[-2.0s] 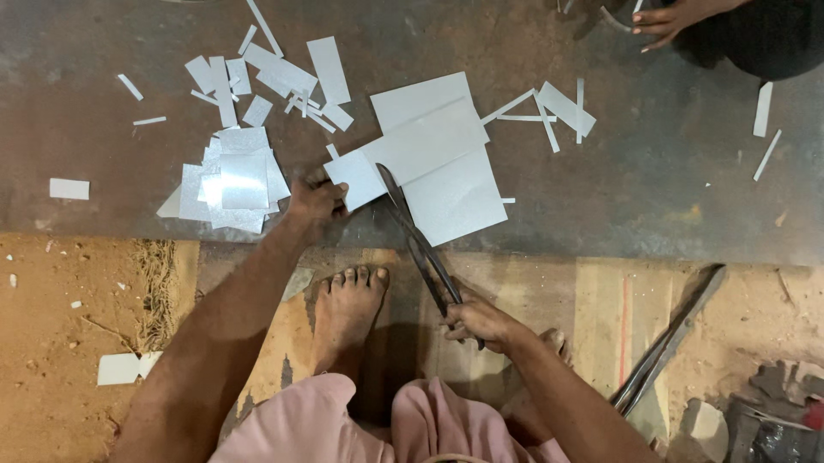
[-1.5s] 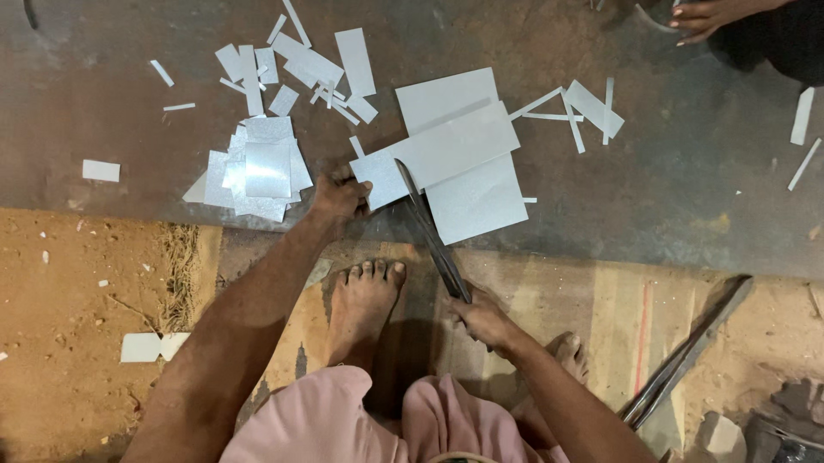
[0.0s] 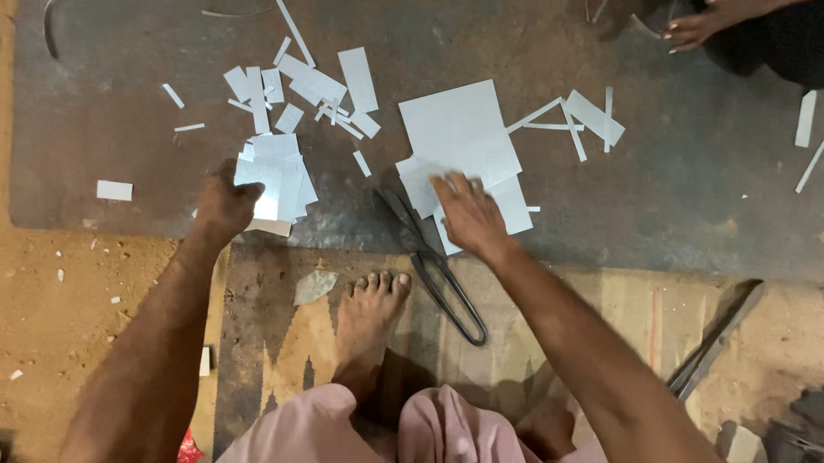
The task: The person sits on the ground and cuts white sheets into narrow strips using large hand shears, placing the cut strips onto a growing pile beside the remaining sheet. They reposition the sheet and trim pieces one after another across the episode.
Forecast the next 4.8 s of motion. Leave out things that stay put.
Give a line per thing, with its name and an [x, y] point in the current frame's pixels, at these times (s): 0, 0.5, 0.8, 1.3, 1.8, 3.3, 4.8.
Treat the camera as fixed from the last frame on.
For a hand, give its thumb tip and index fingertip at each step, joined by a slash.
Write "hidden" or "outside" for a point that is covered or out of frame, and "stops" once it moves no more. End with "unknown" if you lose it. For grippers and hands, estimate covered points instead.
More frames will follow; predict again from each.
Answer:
long white sheet strip: [466, 167] [461, 186] [471, 201] [464, 223] [449, 221] [404, 169] [424, 178]
square white template piece: [260, 188] [276, 176] [351, 180] [409, 205] [401, 211] [359, 193] [369, 206]
cut white square: [268, 221] [278, 219] [259, 187] stops
left hand: [263, 182]/[248, 160] [263, 167]/[259, 169] [336, 177]/[340, 173] [394, 202]/[392, 177] [385, 206]/[394, 174] [347, 202]/[340, 176] [353, 210]/[350, 185]
right hand: [451, 220]/[437, 180] [456, 221]/[466, 171] [480, 224]/[496, 178] [478, 212]/[466, 198] [460, 208]/[452, 197] [456, 327]/[454, 306] [445, 300]/[456, 298]

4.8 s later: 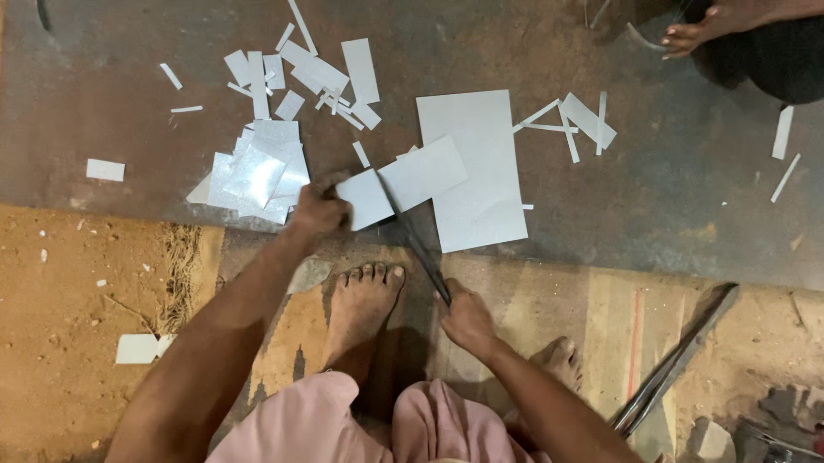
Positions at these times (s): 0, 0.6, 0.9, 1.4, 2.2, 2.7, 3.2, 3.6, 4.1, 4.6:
large black hand shears: [415, 239] [411, 243] [411, 243] [411, 243] [402, 238] [413, 239] [412, 239] [409, 238] [414, 236] [425, 258]
long white sheet strip: [420, 174] [420, 177] [412, 178] [423, 162] [361, 144] [357, 156] [387, 172] [391, 174] [407, 178] [405, 181]
square white template piece: [364, 199] [258, 180] [313, 166] [362, 172] [330, 160] [329, 171] [359, 189] [361, 191] [372, 197] [293, 188]
cut white square: hidden [269, 206] [271, 187] [271, 187] [271, 187] [271, 187] [271, 187] [271, 187] [271, 187] hidden
left hand: [348, 202]/[346, 177] [251, 176]/[235, 168] [293, 166]/[295, 163] [345, 169]/[341, 164] [314, 163]/[309, 140] [312, 174]/[307, 151] [344, 191]/[341, 170] [345, 193]/[341, 172] [356, 197]/[351, 196] [288, 186]/[275, 156]
right hand: [436, 294]/[447, 293] [434, 194]/[476, 166] [436, 190]/[466, 171] [453, 174]/[463, 172] [438, 314]/[460, 273] [447, 325]/[445, 311] [450, 321]/[452, 283] [444, 299]/[448, 298] [443, 297]/[446, 294] [433, 249]/[453, 230]

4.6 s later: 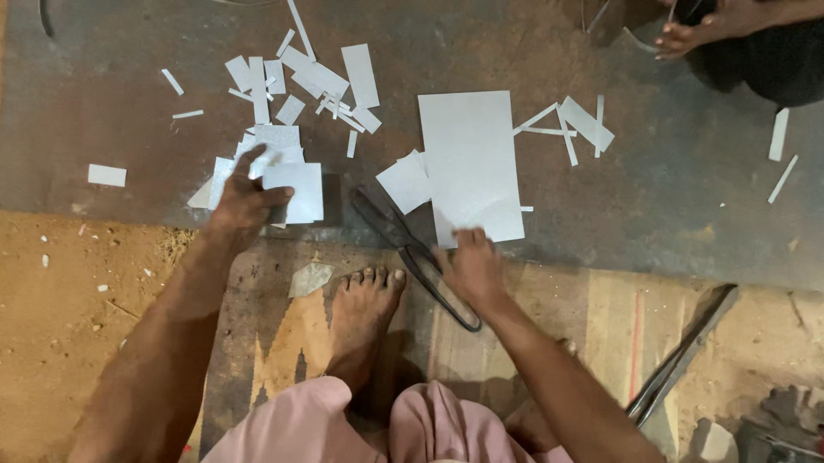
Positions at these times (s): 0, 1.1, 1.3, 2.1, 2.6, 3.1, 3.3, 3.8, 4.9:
large black hand shears: [408, 247] [408, 247] [408, 247] [421, 259] [422, 257] [418, 253] [414, 254] [412, 252] [536, 204]
long white sheet strip: [404, 184] [413, 199] [408, 200] [333, 168] [370, 189] [374, 194] [375, 194] [374, 196] [268, 212]
square white template piece: [294, 192] [393, 204] [389, 204] [322, 173] [359, 195] [364, 199] [364, 199] [363, 202] [269, 177]
cut white square: [296, 212] [274, 189] [274, 189] [274, 189] [274, 189] [274, 189] [274, 189] [274, 189] hidden
left hand: [289, 190]/[275, 160] [378, 201]/[383, 180] [375, 201]/[379, 180] [307, 177]/[304, 153] [344, 199]/[344, 175] [347, 203]/[345, 180] [347, 205]/[347, 182] [347, 206]/[348, 182] [265, 165]/[258, 151]
right hand: [433, 252]/[453, 233] [424, 224]/[424, 220] [420, 225]/[420, 220] [454, 327]/[457, 318] [459, 320]/[458, 289] [458, 324]/[453, 290] [454, 324]/[453, 294] [443, 310]/[446, 304] [532, 254]/[556, 255]

